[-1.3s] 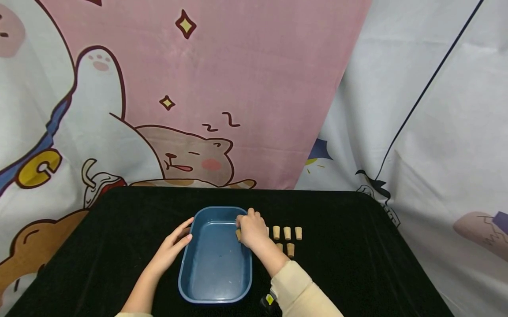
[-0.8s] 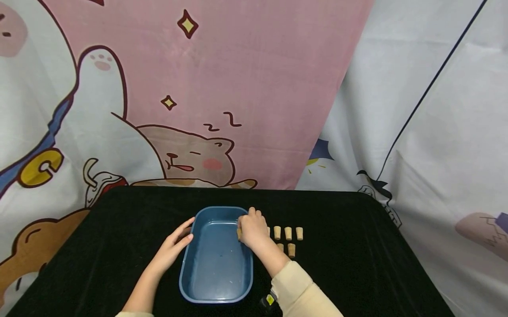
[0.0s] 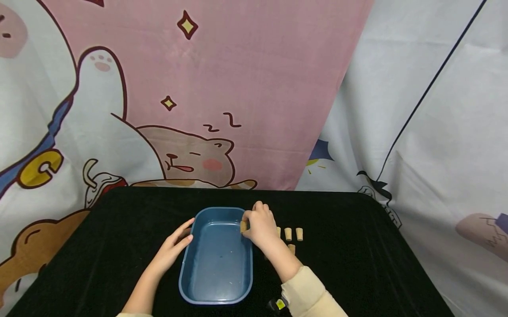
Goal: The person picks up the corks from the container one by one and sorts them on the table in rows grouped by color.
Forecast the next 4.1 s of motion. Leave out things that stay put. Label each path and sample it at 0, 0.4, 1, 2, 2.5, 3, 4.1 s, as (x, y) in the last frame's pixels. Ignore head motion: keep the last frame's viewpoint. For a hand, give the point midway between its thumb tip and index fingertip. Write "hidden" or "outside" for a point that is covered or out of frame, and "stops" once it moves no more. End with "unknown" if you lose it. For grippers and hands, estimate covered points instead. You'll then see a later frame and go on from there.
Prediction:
tan cork: (244, 227) (245, 224) (254, 222) (287, 232) (301, 239) (305, 247) hidden
right hand: (248, 229) (250, 225) (260, 226) (294, 234) (309, 241) (313, 247) unknown

